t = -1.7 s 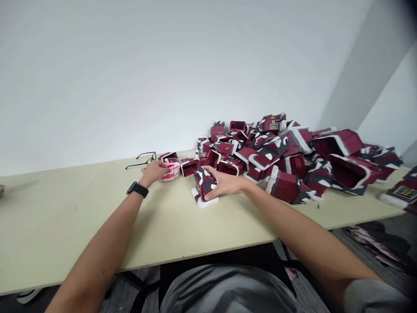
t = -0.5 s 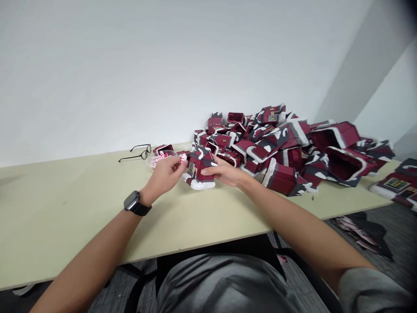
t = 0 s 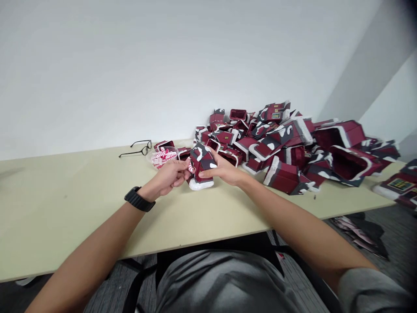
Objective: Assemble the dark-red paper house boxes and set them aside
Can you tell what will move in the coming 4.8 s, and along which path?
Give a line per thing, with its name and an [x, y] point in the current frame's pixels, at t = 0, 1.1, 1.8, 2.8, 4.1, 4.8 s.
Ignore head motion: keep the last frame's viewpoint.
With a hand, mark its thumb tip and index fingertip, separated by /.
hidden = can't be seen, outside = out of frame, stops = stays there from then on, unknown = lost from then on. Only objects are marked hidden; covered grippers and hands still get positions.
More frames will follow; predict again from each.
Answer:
clear plastic bowl: hidden hidden [16, 197] [33, 207] [166, 141] [163, 145]
left hand: [191, 164]/[189, 172] [194, 162]/[191, 174] [193, 173]/[190, 179] [37, 207]/[24, 218] [159, 137]/[161, 142] [145, 142]/[146, 143]
right hand: [199, 177]/[197, 148] [199, 181]/[197, 144] [197, 189]/[196, 150] [189, 180]/[200, 148] stops

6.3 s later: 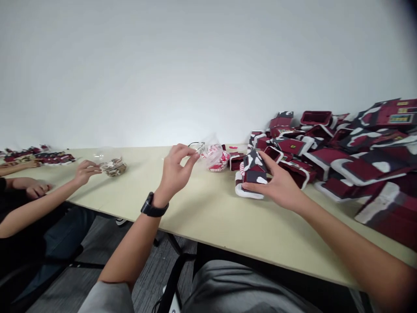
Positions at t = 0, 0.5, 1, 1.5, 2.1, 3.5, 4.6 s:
dark-red paper house: [252, 175] [251, 178] [251, 179] [251, 179] [249, 183] hidden [131, 166]
dark-red paper house: [237, 161] [237, 161] [237, 161] [237, 161] [237, 161] [237, 161] [232, 169]
clear plastic bowl: [210, 150] [160, 178] [155, 166] hidden hidden hidden hidden
small red-and-white label: hidden hidden hidden hidden hidden [135, 114] [217, 149]
left hand: [198, 154]/[196, 156] [150, 181]/[151, 183] [148, 164]/[146, 167] unknown
right hand: [243, 184]/[258, 151] [241, 186]/[255, 155] [240, 188]/[253, 158] [239, 186]/[254, 156] [239, 192]/[248, 159] unknown

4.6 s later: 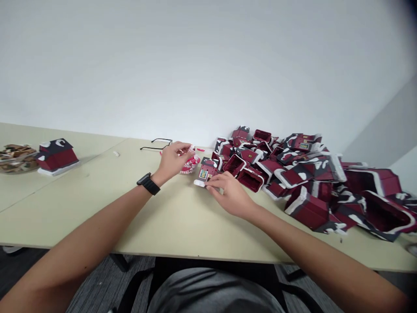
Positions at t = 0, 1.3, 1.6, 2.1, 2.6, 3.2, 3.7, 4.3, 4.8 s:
dark-red paper house: [207, 172] [223, 173] [224, 176] [226, 183] [222, 191] [218, 185] [220, 186] [131, 198] [61, 172]
small red-and-white label: [192, 150] [213, 172] [211, 175] hidden hidden hidden hidden hidden hidden
left hand: [191, 149]/[190, 148] [218, 170]/[208, 174] [214, 170]/[209, 175] [215, 172]/[200, 170] [219, 180]/[215, 168] [214, 176]/[210, 168] [215, 179]/[210, 166] [131, 179]/[141, 165] [75, 172]/[80, 158]
right hand: [209, 186]/[203, 183] [212, 178]/[225, 163] [212, 179]/[225, 165] [214, 179]/[221, 167] [213, 184]/[213, 170] [210, 180]/[211, 171] [209, 185]/[213, 171] [211, 185]/[211, 174] [210, 187]/[209, 177]

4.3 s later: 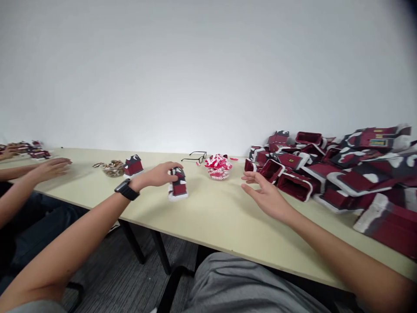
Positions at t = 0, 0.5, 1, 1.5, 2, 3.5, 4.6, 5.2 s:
dark-red paper house: [177, 183] [139, 170] [143, 166] [146, 163] [119, 164] stops
dark-red paper house: [269, 171] [269, 171] [269, 171] [269, 171] [269, 171] [265, 162] [260, 163] [261, 164]
left hand: [176, 177]/[183, 168] [143, 174]/[146, 165] unknown
right hand: [243, 184]/[243, 176] [242, 186]/[241, 180] [241, 189]/[241, 183] [240, 192]/[240, 185] [243, 191]/[237, 185] [267, 161]/[267, 160] [263, 164]/[266, 163] [263, 164]/[265, 163]

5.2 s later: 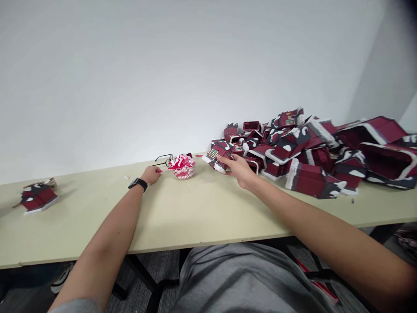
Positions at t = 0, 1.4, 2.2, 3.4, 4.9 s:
dark-red paper house: [218, 157] [213, 166] [214, 166] [215, 167] [214, 170]
small red-and-white label: [160, 171] [210, 162] stops
left hand: [160, 172]/[160, 171] [205, 160]/[207, 163] stops
right hand: [217, 157]/[220, 155] [209, 168]/[211, 167] [210, 165]/[214, 167] [211, 162]/[212, 165] [209, 164]/[207, 164]

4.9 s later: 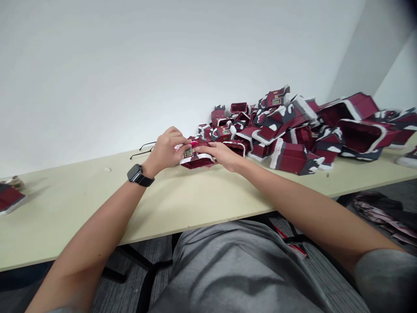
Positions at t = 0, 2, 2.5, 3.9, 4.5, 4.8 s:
dark-red paper house: [197, 154] [133, 184] [80, 194] [31, 187] stops
dark-red paper house: [235, 149] [235, 149] [235, 149] [220, 143] [205, 140] [205, 141]
left hand: [190, 145]/[191, 147] [132, 188]/[135, 159] [85, 185]/[83, 180] [214, 150]/[214, 152] [177, 147]/[175, 137] [158, 142]/[159, 140]
right hand: [194, 149]/[192, 150] [191, 157]/[190, 157] [191, 161]/[191, 160] [221, 136]/[216, 130] [202, 145]/[206, 139] [203, 143]/[210, 136]

